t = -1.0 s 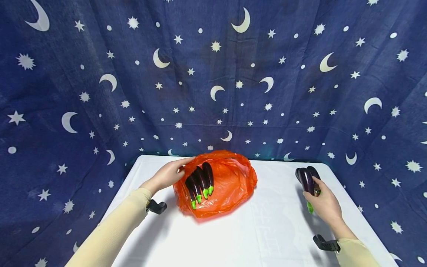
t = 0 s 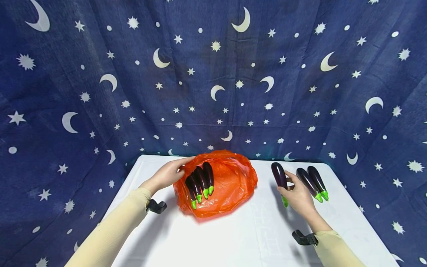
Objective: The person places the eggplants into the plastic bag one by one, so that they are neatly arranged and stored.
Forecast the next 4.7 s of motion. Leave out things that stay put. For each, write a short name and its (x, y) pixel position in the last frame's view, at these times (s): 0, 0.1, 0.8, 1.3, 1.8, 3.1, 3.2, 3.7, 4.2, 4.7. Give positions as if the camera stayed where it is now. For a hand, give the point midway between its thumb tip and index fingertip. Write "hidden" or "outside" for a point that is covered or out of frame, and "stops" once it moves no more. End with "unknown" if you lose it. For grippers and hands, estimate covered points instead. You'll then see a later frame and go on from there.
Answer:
dark purple eggplant with green stem: (281, 182) (279, 183) (255, 183) (240, 186) (232, 182) (220, 172) stops
right hand: (284, 180) (282, 180) (258, 181) (242, 183) (233, 179) (222, 170) (221, 170) stops

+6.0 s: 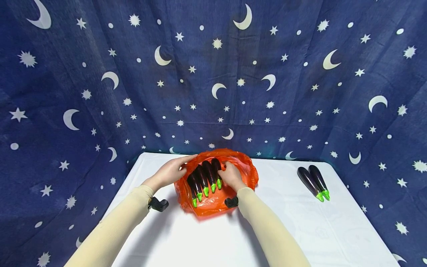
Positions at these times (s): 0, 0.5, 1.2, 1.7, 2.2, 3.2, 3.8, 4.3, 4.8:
right hand: (222, 167) (221, 168) (216, 170) (218, 175) (230, 178) (266, 180) (284, 182) (298, 184) (308, 183)

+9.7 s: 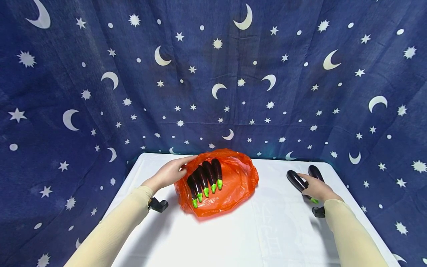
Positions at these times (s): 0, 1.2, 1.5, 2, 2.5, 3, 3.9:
dark purple eggplant with green stem: (302, 185) (302, 186) (302, 185) (303, 184) (299, 179) (296, 174) (286, 170)
right hand: (304, 186) (304, 185) (305, 185) (306, 183) (301, 178) (298, 173) (288, 169)

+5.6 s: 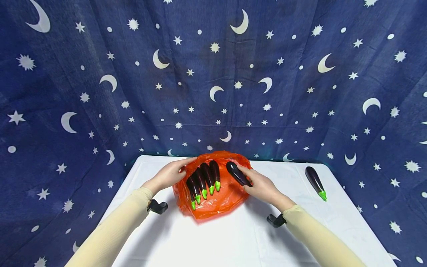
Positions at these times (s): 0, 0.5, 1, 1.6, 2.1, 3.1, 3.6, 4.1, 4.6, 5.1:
dark purple eggplant with green stem: (241, 177) (232, 177) (227, 174) (225, 173) stops
right hand: (242, 177) (232, 177) (227, 173) stops

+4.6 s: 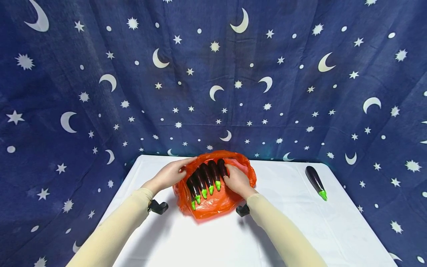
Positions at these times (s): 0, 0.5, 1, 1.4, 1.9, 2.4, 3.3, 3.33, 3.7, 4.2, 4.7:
right hand: (226, 171) (224, 172) (225, 175) (232, 176) (251, 174) (269, 173) (290, 176) (291, 176) (302, 178) (318, 182) (323, 183)

